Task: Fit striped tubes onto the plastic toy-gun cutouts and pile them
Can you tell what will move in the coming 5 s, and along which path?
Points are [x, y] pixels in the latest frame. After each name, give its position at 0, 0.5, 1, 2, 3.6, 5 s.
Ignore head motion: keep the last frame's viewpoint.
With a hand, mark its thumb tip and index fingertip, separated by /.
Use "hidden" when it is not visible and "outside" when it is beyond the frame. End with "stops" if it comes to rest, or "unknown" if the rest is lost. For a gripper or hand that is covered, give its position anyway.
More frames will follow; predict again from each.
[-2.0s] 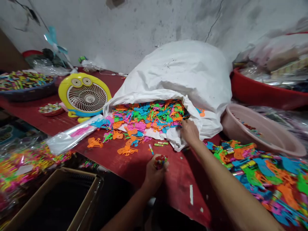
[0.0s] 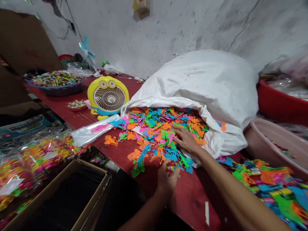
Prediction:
bunch of striped tubes: [171, 169] [165, 188] [148, 155] [188, 188] [170, 183] [174, 176]
blue and green toy-gun cutouts: hidden [184, 164] [185, 167] [214, 193] outside hidden
left hand: [181, 167]/[176, 167] [168, 184]/[168, 181] [151, 157]/[151, 153] [200, 193]/[195, 191] [183, 184]/[176, 179] [186, 181]/[183, 179]
right hand: [174, 137]/[173, 130] [187, 171]/[190, 165] [190, 173]/[188, 167] [210, 202]/[207, 207] [302, 183]/outside [209, 195]/[203, 179]

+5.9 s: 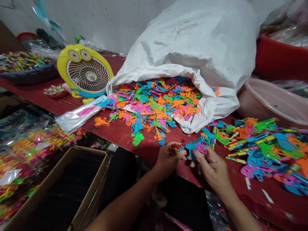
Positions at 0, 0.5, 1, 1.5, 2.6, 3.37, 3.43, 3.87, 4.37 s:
bunch of striped tubes: [175, 149] [178, 153] [158, 146] [157, 145] [173, 148] [178, 153] [177, 152] [182, 159] [161, 144]
blue and pink toy-gun cutouts: [196, 148] [196, 147] [268, 129] hidden hidden hidden hidden hidden hidden
green and pink toy-gun cutouts: hidden hidden hidden [168, 129] [192, 159] [197, 156] [197, 156] [197, 156] [255, 132]
left hand: [188, 152]/[185, 152] [190, 157]/[189, 158] [168, 143]/[164, 141] [168, 141]/[165, 142] [188, 148]/[184, 153] [186, 155]/[187, 152] [186, 155]/[187, 152] [185, 158]/[189, 157] [173, 143]/[170, 140]
right hand: [194, 153]/[192, 153] [192, 151]/[192, 158] [254, 123]/[272, 116] [173, 134]/[174, 135] [200, 159]/[195, 154] [194, 160]/[195, 160] [194, 160]/[195, 162] [195, 160]/[199, 167] [253, 132]/[263, 134]

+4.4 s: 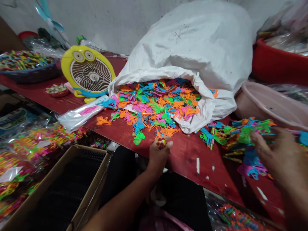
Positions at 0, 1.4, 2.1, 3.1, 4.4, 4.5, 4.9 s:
bunch of striped tubes: [161, 143] [171, 146] [175, 146] [177, 149] [149, 145] [145, 145] [152, 143]
orange toy-gun cutouts: [169, 132] [189, 150] [201, 149] [194, 148] hidden hidden hidden
blue and orange toy-gun cutouts: hidden [156, 137] [156, 137] [156, 137] [156, 137] [157, 137] [163, 143]
left hand: [173, 143]/[170, 139] [184, 149]/[181, 143] [185, 146]/[183, 143] [184, 149]/[181, 148] [158, 140]/[157, 142] [154, 139]/[154, 139] [160, 140]/[160, 144]
right hand: [248, 133]/[258, 135] [197, 148]/[192, 138] [199, 149]/[196, 151] [192, 150]/[192, 154] [190, 136]/[189, 128] [166, 141]/[162, 133] [166, 152]/[163, 146]

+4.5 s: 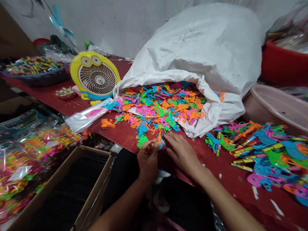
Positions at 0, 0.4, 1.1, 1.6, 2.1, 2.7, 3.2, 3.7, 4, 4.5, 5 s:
bunch of striped tubes: [149, 148] [156, 146] [158, 144] [175, 149] [179, 150] [182, 152] [186, 156] [169, 142] [166, 142] [171, 143] [177, 145]
blue and orange toy-gun cutouts: [161, 141] [167, 147] [175, 156] [186, 150] [202, 148] [201, 148] [200, 147] hidden hidden hidden hidden
green and blue toy-gun cutouts: hidden hidden hidden hidden hidden hidden hidden [171, 121] [171, 119] [192, 135] [198, 143]
left hand: [158, 143]/[157, 143] [164, 144]/[164, 148] [167, 142]/[166, 147] [183, 148]/[182, 153] [188, 150]/[189, 146] [193, 152]/[192, 154] [194, 158]/[195, 160] [184, 144]/[176, 137] [180, 142]/[173, 140] [180, 143]/[180, 142] [187, 148]/[183, 148]
right hand: [170, 145]/[166, 136] [170, 156]/[167, 149] [175, 161]/[170, 147] [192, 148]/[187, 142] [199, 155]/[197, 158] [197, 156]/[197, 155] [196, 155]/[195, 159] [228, 134]/[227, 128] [171, 122]/[176, 125] [192, 141]/[196, 144] [199, 153]/[202, 150]

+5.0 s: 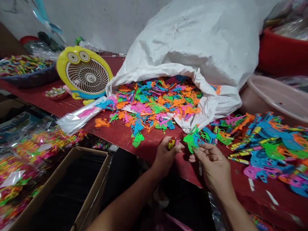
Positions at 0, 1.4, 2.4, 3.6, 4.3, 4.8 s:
bunch of striped tubes: [173, 142] [178, 147] [164, 140] [172, 143] [175, 146] [176, 147]
green and blue toy-gun cutouts: [193, 139] [192, 147] hidden hidden hidden hidden
green and pink toy-gun cutouts: hidden hidden hidden [185, 145] [197, 145] [191, 143]
left hand: [182, 145]/[179, 145] [183, 149]/[183, 148] [170, 138]/[170, 136] [180, 142]/[177, 148] [183, 146]/[184, 144] [183, 147]/[184, 149]
right hand: [195, 149]/[198, 146] [190, 155]/[190, 149] [234, 127]/[243, 114] [196, 143]/[189, 136] [195, 148]/[193, 153] [189, 147]/[188, 152]

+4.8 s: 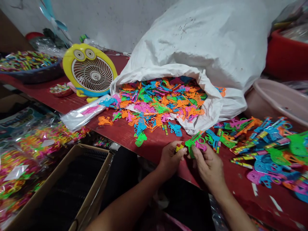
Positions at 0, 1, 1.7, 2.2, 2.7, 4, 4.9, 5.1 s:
bunch of striped tubes: [180, 148] [177, 147] [173, 144] [179, 146] [182, 146] hidden hidden hidden
blue toy-gun cutouts: [175, 129] [175, 129] [190, 135] [193, 142] [196, 143] hidden hidden hidden
green-yellow striped tube: [166, 130] [166, 130] [166, 130] [166, 130] [166, 130] [163, 125] [160, 130] [161, 137]
yellow-orange striped tube: hidden hidden [175, 132] [175, 132] [175, 132] [175, 132] [173, 134] [174, 139]
left hand: [187, 149]/[188, 151] [184, 147]/[181, 137] [179, 144]/[180, 141] [184, 148]/[185, 148] [186, 148]/[190, 147] [167, 134]/[171, 130] [162, 133]/[161, 129] [166, 138]/[166, 137]
right hand: [194, 149]/[192, 153] [255, 133]/[256, 121] [190, 139]/[190, 141] [190, 149]/[188, 154] [193, 148]/[190, 155] [242, 145]/[240, 136] [179, 138]/[178, 139] [181, 143]/[179, 143]

